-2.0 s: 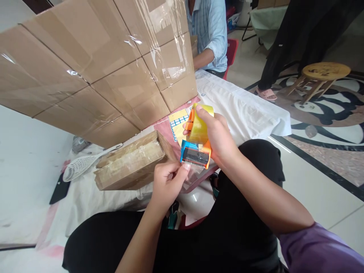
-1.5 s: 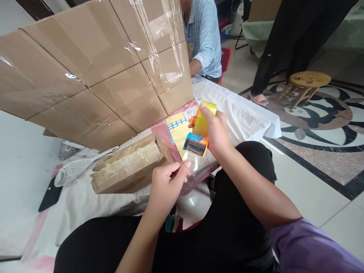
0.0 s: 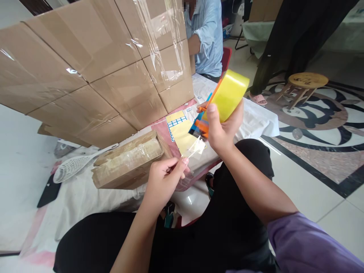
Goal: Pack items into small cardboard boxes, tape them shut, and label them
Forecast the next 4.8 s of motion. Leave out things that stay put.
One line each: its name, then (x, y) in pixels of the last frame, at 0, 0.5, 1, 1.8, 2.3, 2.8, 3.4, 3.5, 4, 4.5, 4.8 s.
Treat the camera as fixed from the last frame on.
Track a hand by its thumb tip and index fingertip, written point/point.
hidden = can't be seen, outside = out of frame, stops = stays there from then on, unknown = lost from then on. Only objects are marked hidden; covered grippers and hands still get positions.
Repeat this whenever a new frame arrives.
orange and blue tape dispenser with yellow roll: (219, 106) (202, 130) (218, 109) (216, 108) (203, 113) (186, 111) stops
strip of clear tape: (193, 149) (192, 154) (187, 157) (166, 146) (141, 146) (128, 153) (85, 163) (84, 166) (107, 162) (134, 158) (99, 164)
left hand: (186, 159)/(187, 173) (188, 158)/(186, 171) (186, 159)/(184, 172) (161, 148)/(167, 152) (136, 149)/(147, 151) (125, 155)/(140, 159) (98, 178)/(105, 158) (112, 187)/(114, 163) (122, 172)/(131, 161) (151, 175)/(158, 181) (77, 171)/(81, 163)
right hand: (207, 100)/(216, 95) (209, 95)/(203, 110) (209, 98)/(210, 102) (210, 86)/(212, 94) (199, 100)/(207, 99) (129, 149)/(134, 153) (68, 177)/(86, 171) (58, 178)/(72, 175) (103, 146)/(105, 152) (126, 136)/(124, 144) (120, 149)/(117, 152)

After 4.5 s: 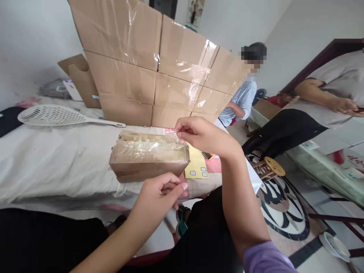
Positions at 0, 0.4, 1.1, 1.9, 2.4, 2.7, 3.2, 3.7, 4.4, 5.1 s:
small cardboard box covered in old tape: (149, 156) (149, 156) (150, 157) (149, 157) (149, 158) (148, 158) (148, 158) (152, 156) (149, 158) (156, 165)
strip of clear tape: (182, 158) (143, 147) (146, 147) (138, 147) (140, 147) (140, 147) (138, 147) (142, 149) (142, 149) hidden
left hand: (187, 182)/(185, 190) (116, 137)/(119, 130) (134, 146)/(132, 133) (133, 147)/(132, 133) (133, 147)/(132, 134) (133, 148)/(133, 135) (134, 146)/(135, 133) (157, 169)/(164, 170) (159, 171)/(165, 173) (149, 173)/(153, 156)
right hand: (184, 136)/(178, 140) (175, 143)/(173, 145) (161, 134)/(153, 118) (159, 138)/(151, 115) (156, 138)/(152, 127) (156, 136)/(152, 127) (158, 136)/(151, 127) (186, 119)/(192, 111) (159, 148)/(164, 139) (175, 183)/(172, 142)

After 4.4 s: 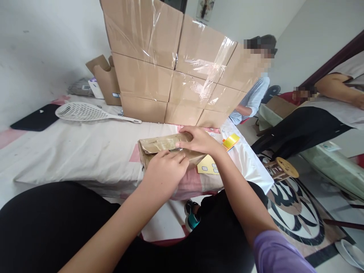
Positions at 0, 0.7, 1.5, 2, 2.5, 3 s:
small cardboard box covered in old tape: (169, 152) (177, 159) (230, 147) (258, 160) (236, 122) (237, 122)
left hand: (179, 163)/(184, 166) (170, 165)/(172, 150) (175, 149)/(180, 133) (171, 148)/(175, 138) (157, 149)/(163, 147) (113, 84)/(113, 86)
right hand: (177, 143)/(180, 135) (192, 176)/(189, 138) (256, 161)/(275, 144) (265, 165)/(285, 164) (241, 118)/(255, 116) (192, 173)/(195, 179)

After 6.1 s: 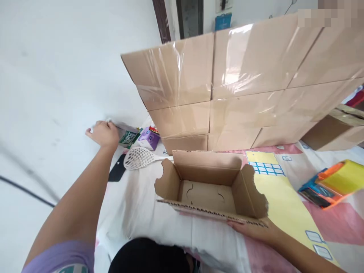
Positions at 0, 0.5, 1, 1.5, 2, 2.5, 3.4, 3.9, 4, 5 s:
orange and blue tape dispenser with yellow roll: (333, 184) (333, 184) (333, 184) (333, 184) (333, 184) (333, 184) (333, 184) (333, 184) (332, 186) (335, 266)
small plain cardboard box: hidden (194, 183) (196, 186) (198, 189) (202, 195) (202, 192) (209, 201) (208, 196) (208, 197) (200, 194)
green and clear plastic food packet: (126, 135) (160, 157) (245, 212) (253, 256) (253, 256) hidden hidden hidden hidden hidden

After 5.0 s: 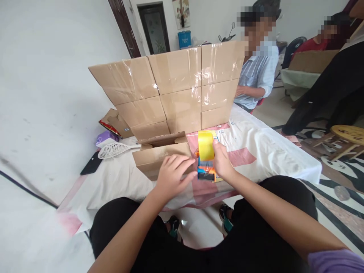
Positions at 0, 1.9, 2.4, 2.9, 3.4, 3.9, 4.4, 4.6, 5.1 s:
orange and blue tape dispenser with yellow roll: (206, 155) (216, 142) (212, 153) (218, 149) (237, 147) stops
small plain cardboard box: (159, 157) (159, 157) (159, 157) (159, 157) (159, 157) (159, 157) (166, 157) (166, 158) (170, 159)
short strip of clear tape: hidden (207, 169) (206, 173) (205, 176) (189, 164) (189, 163) (193, 162) (180, 167) (159, 151)
left hand: (194, 171)/(194, 162) (209, 183)/(208, 183) (209, 181)/(209, 182) (203, 182)/(203, 175) (192, 168)/(186, 160) (192, 170)/(186, 158) (154, 145)/(144, 131) (158, 144)/(160, 135) (151, 152)/(157, 138)
right hand: (214, 138)/(202, 148) (228, 128)/(224, 143) (221, 129)/(218, 144) (225, 125)/(217, 133) (240, 132)/(239, 134) (193, 165)/(194, 168) (200, 160)/(201, 166) (185, 161)/(188, 167) (159, 148)/(166, 145)

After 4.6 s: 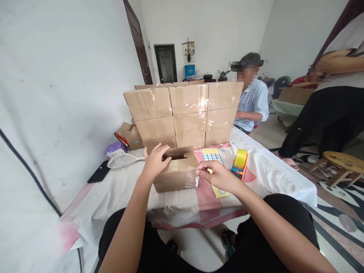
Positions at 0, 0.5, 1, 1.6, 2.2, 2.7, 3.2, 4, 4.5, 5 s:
short strip of clear tape: (192, 177) (171, 164) (175, 162) hidden hidden hidden hidden hidden hidden hidden
small white label with blue border: hidden hidden hidden hidden hidden hidden hidden hidden (221, 161) (217, 169)
left hand: (169, 157)/(171, 150) (163, 164)/(169, 152) (163, 165)/(173, 155) (177, 172)/(182, 164) (180, 174)/(180, 162) stops
right hand: (197, 172)/(199, 178) (171, 161)/(178, 158) (176, 160)/(179, 160) (202, 166)/(199, 157) (221, 167)/(218, 165) (222, 194)/(222, 191) (222, 194)/(221, 190) (206, 178)/(204, 170) (215, 169)/(214, 163) (221, 193)/(224, 189)

